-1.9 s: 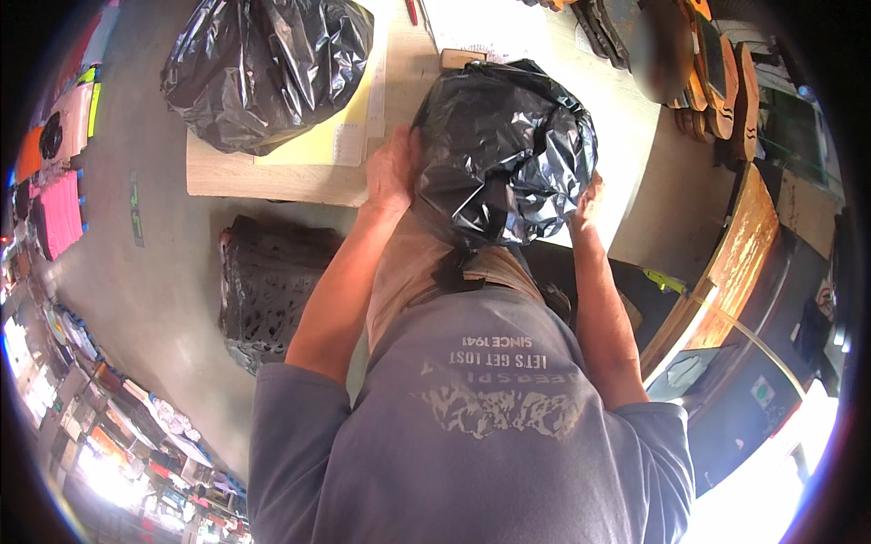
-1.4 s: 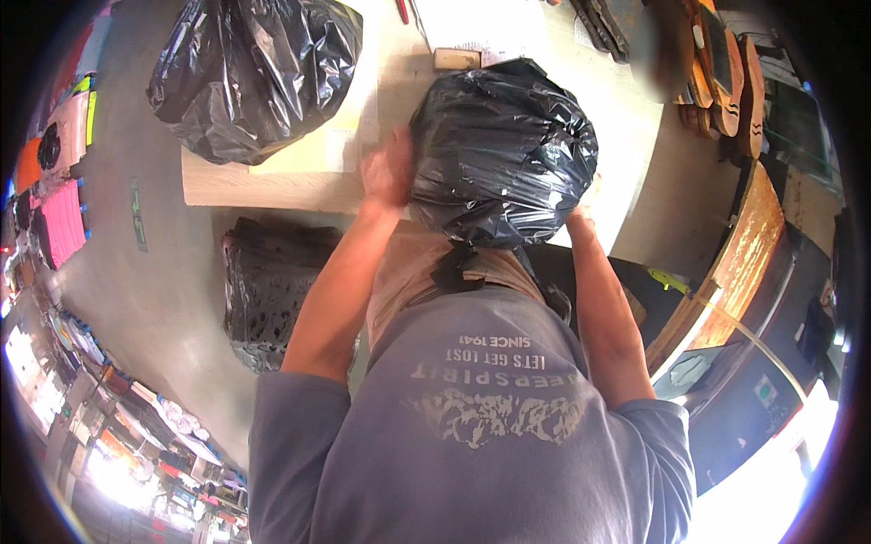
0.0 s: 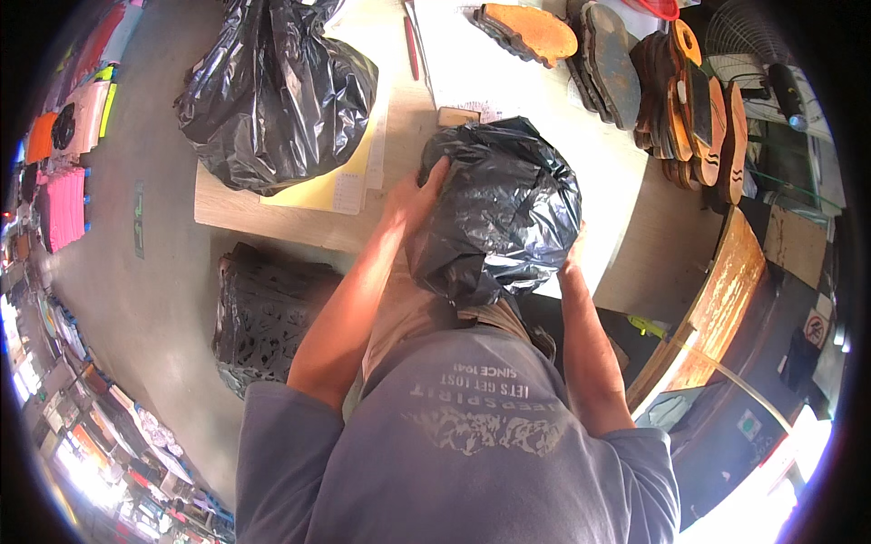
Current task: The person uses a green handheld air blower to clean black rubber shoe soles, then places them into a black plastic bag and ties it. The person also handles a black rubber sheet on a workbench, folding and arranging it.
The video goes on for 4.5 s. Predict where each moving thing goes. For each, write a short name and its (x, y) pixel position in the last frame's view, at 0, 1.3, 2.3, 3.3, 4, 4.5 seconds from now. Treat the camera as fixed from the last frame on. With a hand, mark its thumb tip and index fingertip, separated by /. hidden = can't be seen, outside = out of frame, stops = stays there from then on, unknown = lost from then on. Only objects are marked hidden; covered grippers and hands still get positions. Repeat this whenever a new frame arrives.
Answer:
black plastic bag of soles: (497, 208) (521, 216) (520, 200) (513, 220) (503, 217) (507, 250)
left hand: (444, 163)/(425, 176) (457, 145)/(483, 156) (517, 255)/(529, 203) (524, 260)/(526, 216) (458, 296)/(456, 295) (470, 345)/(484, 321)
right hand: (572, 216)/(556, 211) (565, 224)/(559, 216) (546, 271)/(545, 275) (585, 263)/(594, 250) (516, 233)/(532, 223) (534, 238)/(543, 224)

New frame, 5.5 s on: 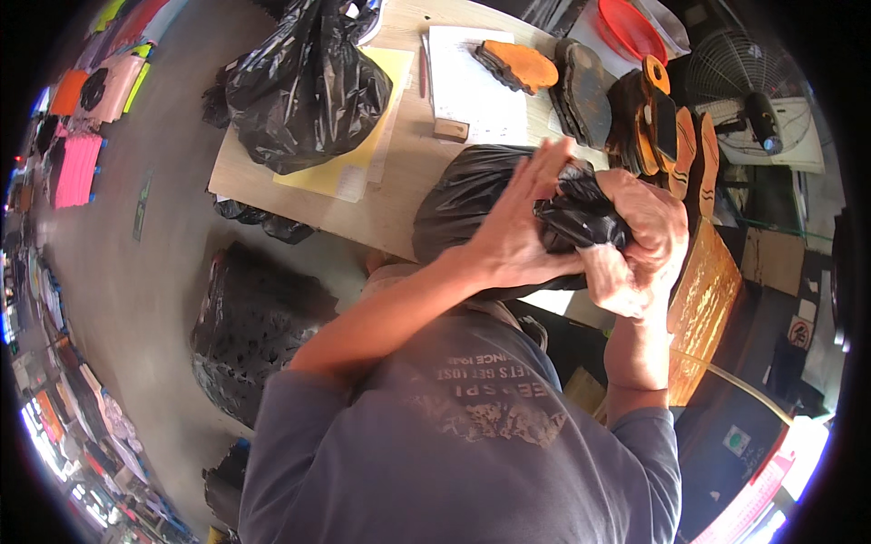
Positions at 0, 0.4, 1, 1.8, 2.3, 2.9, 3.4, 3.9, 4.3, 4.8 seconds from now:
black plastic bag of soles: (483, 211) (468, 203) (477, 215) (479, 210) (494, 213) (517, 282) (512, 289) (493, 277) (504, 270) (477, 263)
black plastic bag of soles: (306, 95) (306, 95) (306, 95) (314, 88) (361, 140) (395, 184) (395, 181) (411, 183) stops
left hand: (573, 271)/(560, 158) (556, 201)/(558, 191) (375, 58)/(303, 7) (262, 40)/(270, 53) (266, 68)/(282, 78) (515, 179)/(522, 158) (530, 240)/(542, 171) (458, 207)/(463, 192) (476, 191)/(487, 178) (498, 185)/(499, 178)
right hand: (578, 222)/(584, 194) (526, 254)/(549, 190) (533, 211)/(528, 196) (564, 189)/(548, 215) (560, 191)/(554, 225) (496, 244)/(506, 190) (501, 241)/(534, 196) (525, 212)/(527, 202) (525, 209)/(523, 203) (499, 196)/(500, 195)

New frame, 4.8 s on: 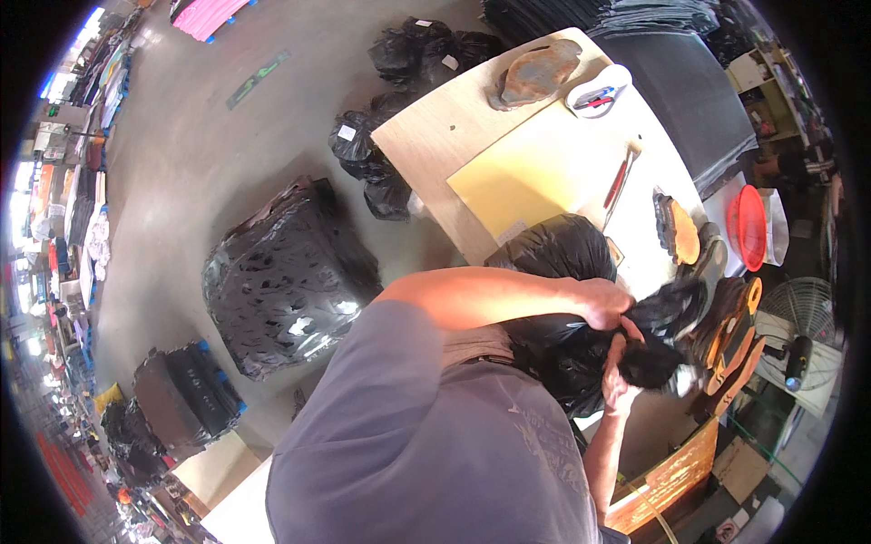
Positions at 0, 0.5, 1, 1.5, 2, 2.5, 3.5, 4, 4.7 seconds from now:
black plastic bag of soles: (572, 370) (578, 369) (587, 382) (599, 373) (618, 354) (625, 356) (612, 378) (615, 361) (615, 379)
left hand: (620, 322)/(620, 314) (606, 357)/(606, 345) (608, 343)/(618, 332) (611, 346)/(622, 332) (625, 343)/(619, 340) (599, 346)/(635, 327) (610, 319)/(626, 316) (597, 329)/(605, 328) (609, 366)/(630, 349)
right hand: (619, 334)/(619, 332) (633, 314)/(631, 314) (599, 343)/(609, 317) (636, 342)/(640, 314) (613, 363)/(605, 359) (611, 368)/(611, 362) (618, 322)/(603, 328) (613, 344)/(622, 346) (650, 320)/(642, 320)

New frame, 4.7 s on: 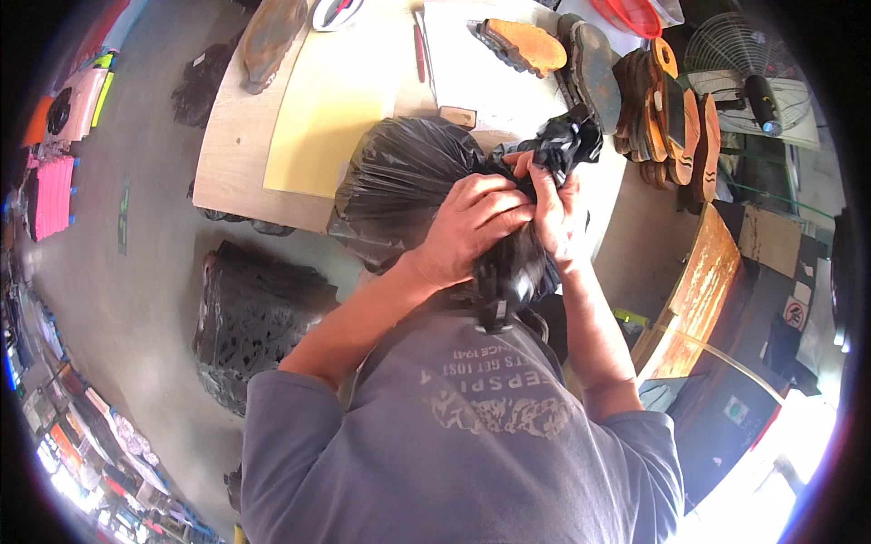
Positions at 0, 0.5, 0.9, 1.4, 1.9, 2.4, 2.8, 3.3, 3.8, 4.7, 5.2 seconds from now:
black plastic bag of soles: (533, 252) (543, 247) (526, 232) (521, 255) (520, 263) (524, 244) (513, 239) (527, 253) (526, 252) (526, 245) (530, 243)
black plastic bag of soles: (406, 188) (414, 191) (386, 198) (404, 184) (401, 186) (402, 184) (403, 184) (407, 180) (405, 185) (402, 180) (395, 196)
left hand: (515, 242)/(524, 210) (497, 288)/(494, 268) (467, 203)/(482, 202) (505, 206)/(502, 178) (513, 212)/(519, 183) (519, 191)/(517, 189) (518, 187)/(517, 198) (507, 226)/(512, 184) (493, 213)/(507, 188) (488, 207)/(495, 182) (503, 208)/(507, 192)
right hand: (532, 159)/(523, 166) (512, 106)/(514, 106) (564, 115)/(553, 140) (514, 175)/(520, 194) (516, 157)/(492, 130) (573, 183)/(579, 126) (534, 217)/(532, 210) (505, 217)/(507, 176) (512, 196)/(512, 181) (516, 204)/(515, 183) (543, 213)/(531, 194)

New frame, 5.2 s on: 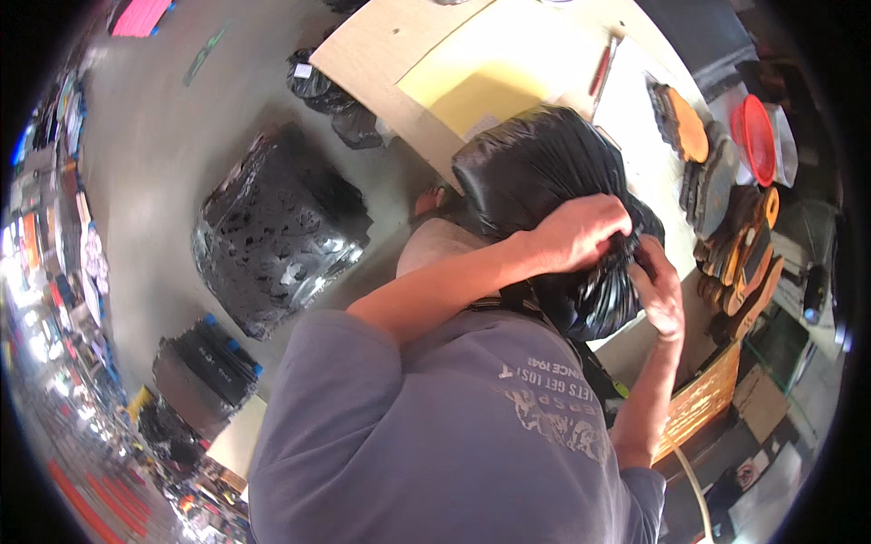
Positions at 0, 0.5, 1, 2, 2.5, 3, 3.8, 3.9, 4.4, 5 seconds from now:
black plastic bag of soles: (599, 286) (603, 305) (622, 288) (605, 313) (474, 332) (452, 255) (429, 184) stops
black plastic bag of soles: (538, 174) (529, 176) (538, 180) (535, 203) (383, 240) (375, 190) (384, 166) (384, 166) hidden hidden
left hand: (610, 243)/(625, 233) (620, 275)/(641, 261) (568, 284)/(598, 269) (547, 263)/(554, 253) (428, 302)/(441, 287) (384, 297)/(378, 283) (392, 295)/(389, 284) (388, 296)/(385, 283) (467, 339)/(475, 332) (519, 498)/(527, 495)
right hand: (632, 267)/(630, 245) (636, 240)/(637, 220) (638, 217)/(648, 206) (622, 268)/(624, 248) (451, 313)/(440, 275) (414, 208)/(408, 187) (419, 253)/(423, 247) (432, 270)/(435, 265) (492, 370)/(503, 361) (437, 533)/outside

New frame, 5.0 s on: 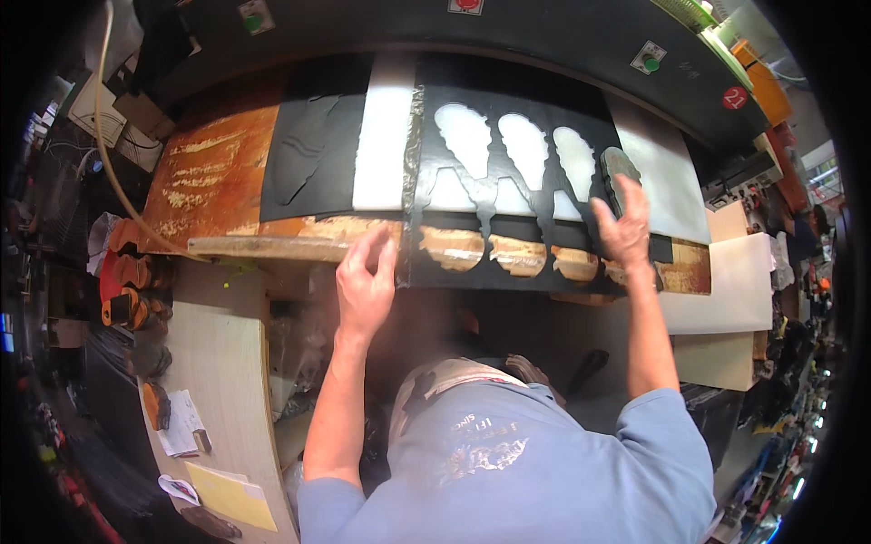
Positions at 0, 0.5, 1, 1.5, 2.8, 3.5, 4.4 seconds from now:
black rubber sheet with cutouts: (517, 184) (522, 160) (533, 156) (539, 154) (507, 226) (492, 176) (495, 168)
sole-shaped metal cutting die: (621, 180) (616, 180) (657, 192) (662, 179) (662, 179) (662, 179) (646, 180)
left hand: (388, 245)/(384, 228) (413, 121)/(380, 118) (422, 132)/(427, 146) (557, 244)/(549, 250) (419, 250)/(420, 245) (395, 122)/(381, 98) (380, 153)/(377, 133)
right hand: (598, 202)/(619, 177) (610, 203)/(625, 169) (652, 206)/(667, 179) (488, 191)/(493, 163) (626, 273)/(628, 269) (584, 148)/(587, 152) (641, 191)/(650, 170)

